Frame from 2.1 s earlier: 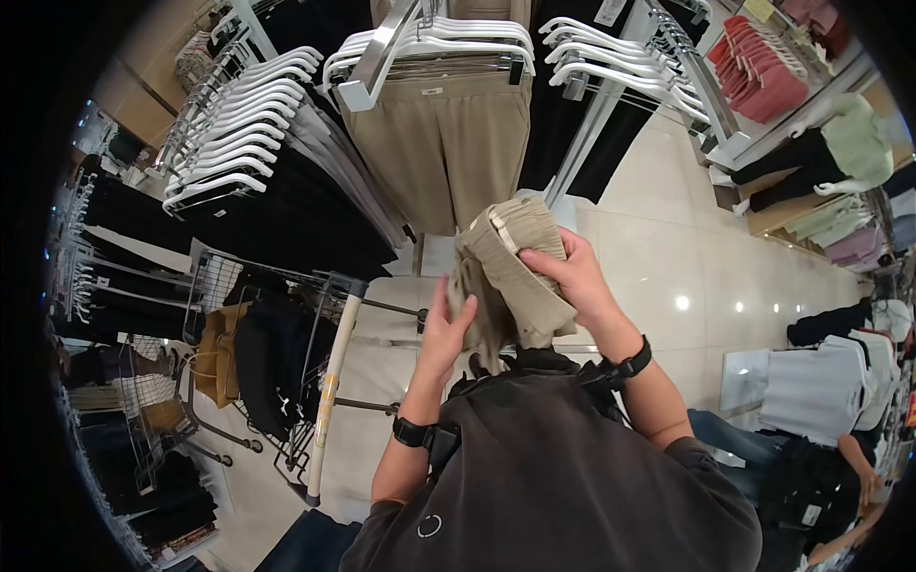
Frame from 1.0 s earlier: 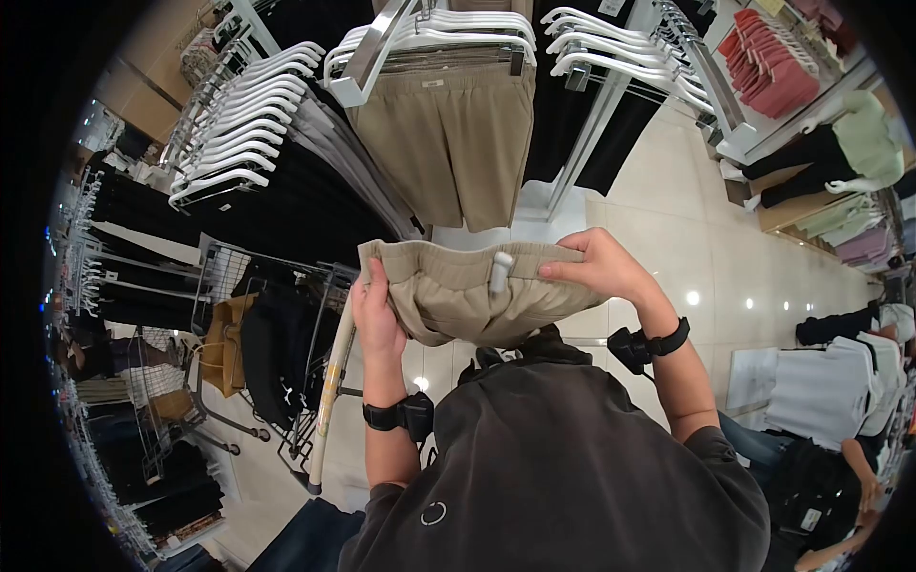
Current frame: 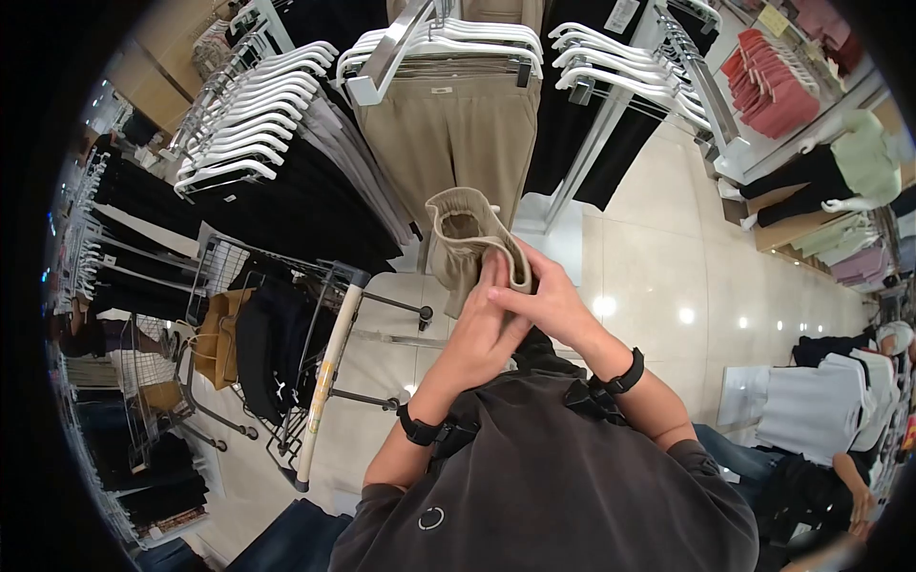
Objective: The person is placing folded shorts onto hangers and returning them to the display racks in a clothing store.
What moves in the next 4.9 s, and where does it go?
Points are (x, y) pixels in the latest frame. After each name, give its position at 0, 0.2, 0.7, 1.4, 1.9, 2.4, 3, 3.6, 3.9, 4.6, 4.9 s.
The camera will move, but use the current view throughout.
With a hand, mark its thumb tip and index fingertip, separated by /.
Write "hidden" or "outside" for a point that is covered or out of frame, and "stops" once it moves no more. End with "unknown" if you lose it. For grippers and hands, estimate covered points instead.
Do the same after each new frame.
khaki elastic-waist shorts: (465, 250) (506, 273) (545, 293) (520, 266) (525, 263) (542, 271) (524, 258) (529, 263) (526, 268) (537, 263) (541, 264)
left hand: (529, 314)/(503, 250) (495, 303)/(469, 244) (481, 300)/(477, 277) (406, 248)/(415, 251) (410, 252)/(404, 237) (433, 245)/(428, 249) (399, 234)/(401, 232) (409, 239)/(408, 237) (412, 244)/(413, 240) (422, 239)/(422, 237) (456, 258)/(449, 248)
right hand: (491, 291)/(498, 235) (533, 260)/(523, 250) (596, 252)/(595, 249) (627, 238)/(627, 230) (648, 217)/(641, 224) (668, 219)/(664, 228) (652, 213)/(651, 225) (659, 214)/(654, 228) (657, 214)/(657, 231) (658, 219)/(654, 227) (625, 229)/(624, 233)

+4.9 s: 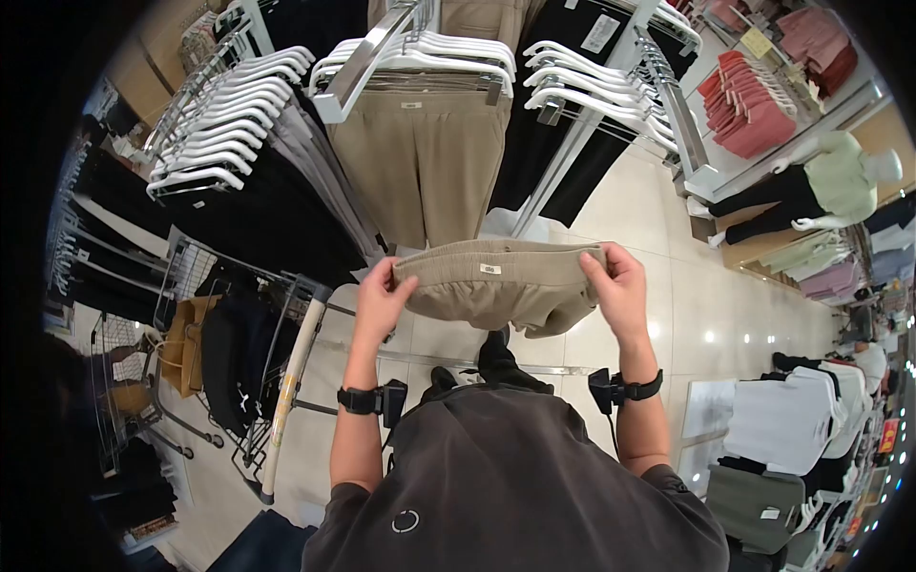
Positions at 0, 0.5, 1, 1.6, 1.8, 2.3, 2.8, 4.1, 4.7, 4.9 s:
khaki elastic-waist shorts: (498, 287) (506, 303) (446, 276) (437, 265) (438, 271) (416, 264) (352, 279) (442, 264) (469, 300) (492, 303)
left hand: (416, 278)/(409, 268) (499, 299)/(494, 274) (434, 246)/(420, 231) (396, 236)/(375, 225) (390, 233)/(363, 217) (335, 221)/(312, 213) (275, 228)/(282, 221) (324, 255)/(345, 260) (478, 286)/(461, 273) (496, 306)/(482, 290)
right hand: (583, 255)/(583, 258) (497, 271)/(494, 240) (497, 288)/(496, 285) (514, 273)/(523, 265) (506, 293)/(514, 281) (557, 289)/(549, 280) (536, 348)/(536, 335) (547, 205)/(533, 219) (497, 292)/(492, 256) (497, 301)/(500, 280)

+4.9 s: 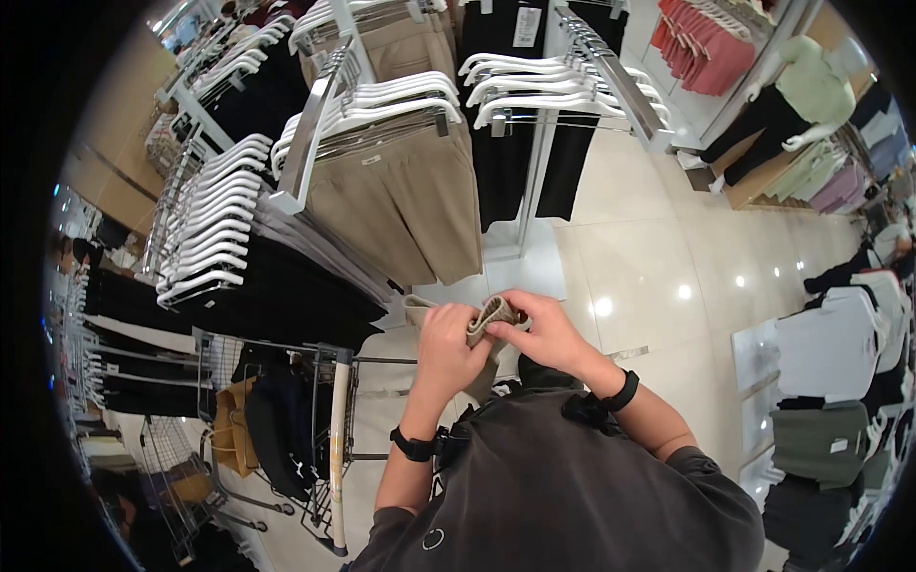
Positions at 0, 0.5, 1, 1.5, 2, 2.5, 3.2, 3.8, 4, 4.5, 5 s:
khaki elastic-waist shorts: (490, 332) (555, 325) (641, 266) (685, 239) (678, 241) (659, 251) (629, 240) (614, 230) (616, 226) (632, 217) (627, 209)
white clip hanger: (558, 103) (558, 103) (558, 103) (568, 115) (617, 139) (646, 228) (527, 294) (531, 286) (546, 285) (572, 286) (597, 252)
left hand: (495, 333)/(477, 321) (552, 331)/(537, 306) (607, 187)/(599, 169) (599, 111)/(591, 98) (626, 137)/(614, 131) (652, 212)/(647, 198) (530, 292)/(521, 292) (541, 284)/(533, 284) (558, 286)/(551, 285) (583, 288)/(571, 288) (603, 272)/(575, 230)
right hand: (492, 329)/(492, 308) (577, 309)/(579, 300) (667, 255)/(667, 248) (695, 245)/(696, 238) (692, 235)/(694, 232) (673, 244)/(672, 241) (647, 218)/(644, 227) (636, 198)/(631, 209) (642, 192)/(636, 202) (659, 187)/(650, 193) (649, 193)/(649, 196)

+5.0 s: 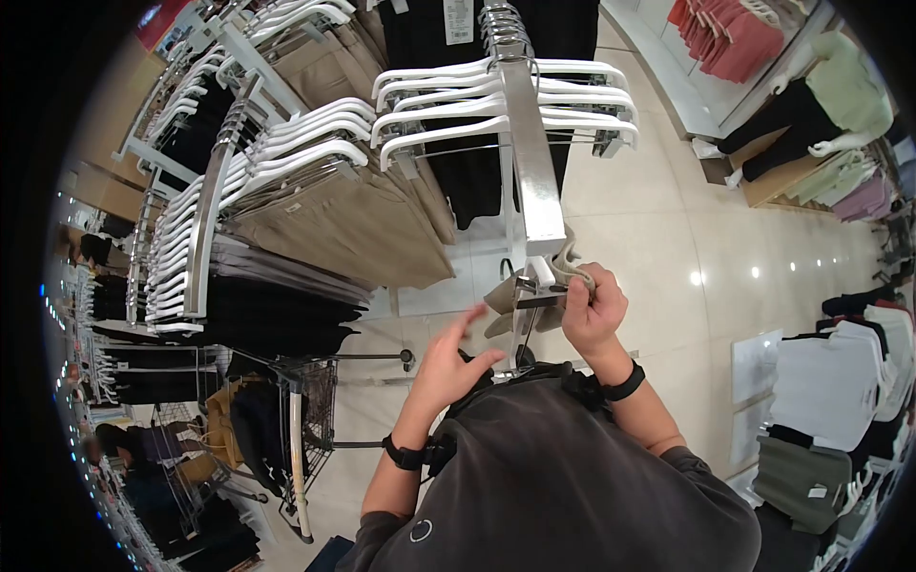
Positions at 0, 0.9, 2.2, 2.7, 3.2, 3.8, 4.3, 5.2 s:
khaki elastic-waist shorts: (532, 297) (500, 330) (508, 343) (520, 344) (518, 340) (514, 340) (517, 341) (548, 319)
white clip hanger: (524, 315) (453, 340) (485, 323) (483, 316) (489, 317) (479, 312) (484, 312) (487, 318)
left hand: (506, 360)/(483, 303) (451, 344)/(439, 308) (497, 327)/(490, 308) (493, 321)/(483, 300) (497, 322)/(488, 301) (487, 316)/(480, 300) (495, 316)/(487, 296) (453, 358)/(445, 330)
right hand: (569, 276)/(573, 275) (518, 306)/(526, 300) (534, 324)/(541, 311) (537, 318)/(533, 300) (533, 321)/(536, 302) (532, 307)/(529, 305) (527, 313)/(527, 296) (568, 315)/(572, 300)

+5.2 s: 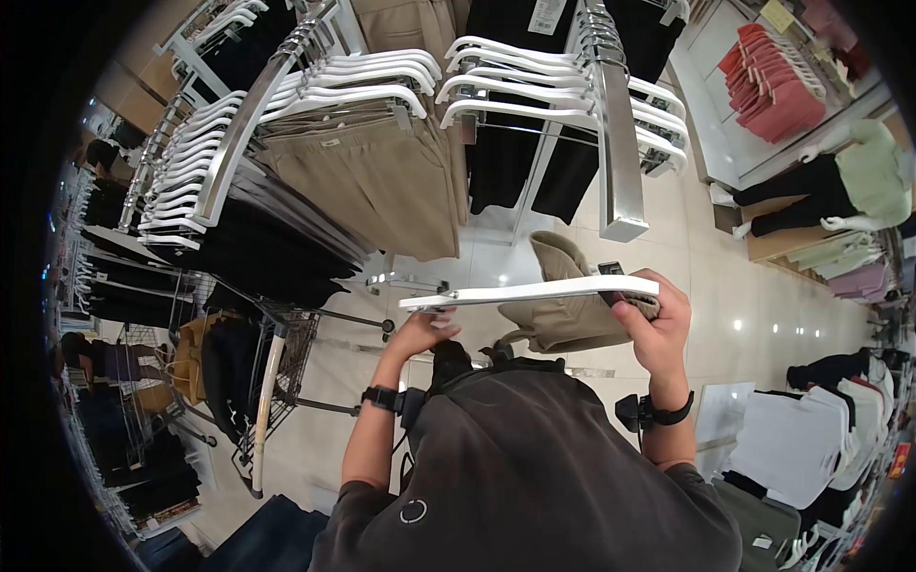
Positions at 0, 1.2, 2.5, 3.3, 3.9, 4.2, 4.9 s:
khaki elastic-waist shorts: (570, 312) (569, 316) (523, 342) (491, 338) (492, 327) (500, 328) (490, 320)
white clip hanger: (532, 292) (566, 267) (502, 308) (503, 295) (504, 293) (501, 295) (490, 290)
left hand: (456, 333)/(452, 304) (468, 303)/(469, 288) (487, 339)/(503, 334) (474, 327)/(480, 316) (461, 316)/(458, 306) (461, 319)/(458, 311) (463, 310)/(459, 295)
right hand: (609, 306)/(616, 293) (682, 301)/(677, 296) (516, 347)/(496, 285) (499, 302)/(499, 283) (492, 295)/(497, 288) (489, 299)/(496, 288) (486, 297)/(487, 278)

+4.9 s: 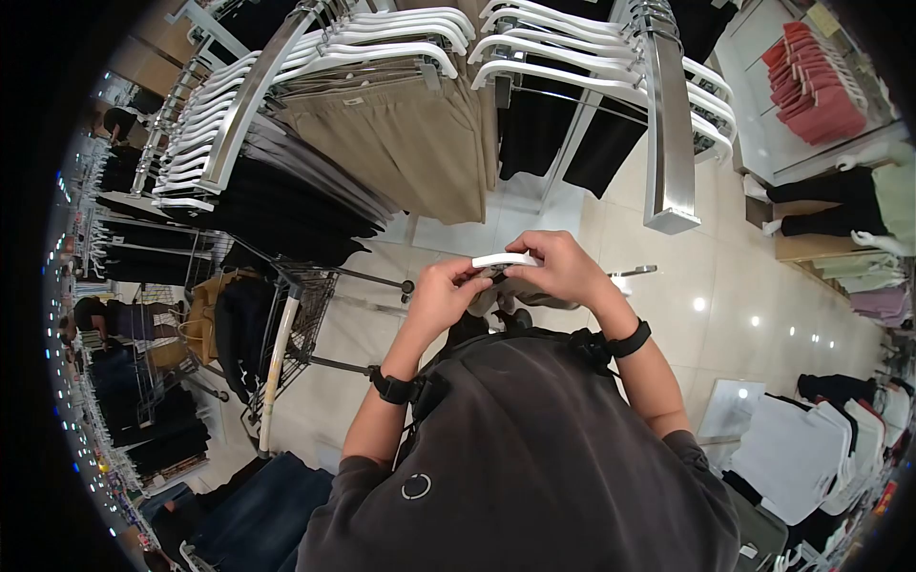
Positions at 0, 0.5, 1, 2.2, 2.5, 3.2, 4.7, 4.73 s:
khaki elastic-waist shorts: (512, 295) (488, 292) (432, 263) (379, 193) (361, 170) (387, 164) stops
white clip hanger: (515, 263) (523, 263) (458, 209) (327, 110) (309, 85) (330, 86) stops
left hand: (485, 283)/(482, 266) (472, 272)/(470, 255) (347, 239)/(355, 238) (221, 161)/(240, 156) (216, 132)/(232, 127) (285, 176)/(278, 168) (242, 345)/(222, 346) (239, 346)/(222, 346)
right hand: (510, 272)/(513, 252) (482, 277)/(482, 220) (531, 294)/(529, 263) (446, 115)/(457, 102) (402, 80)/(415, 75) (474, 119)/(482, 108) (503, 276)/(503, 271) (500, 281)/(501, 276)

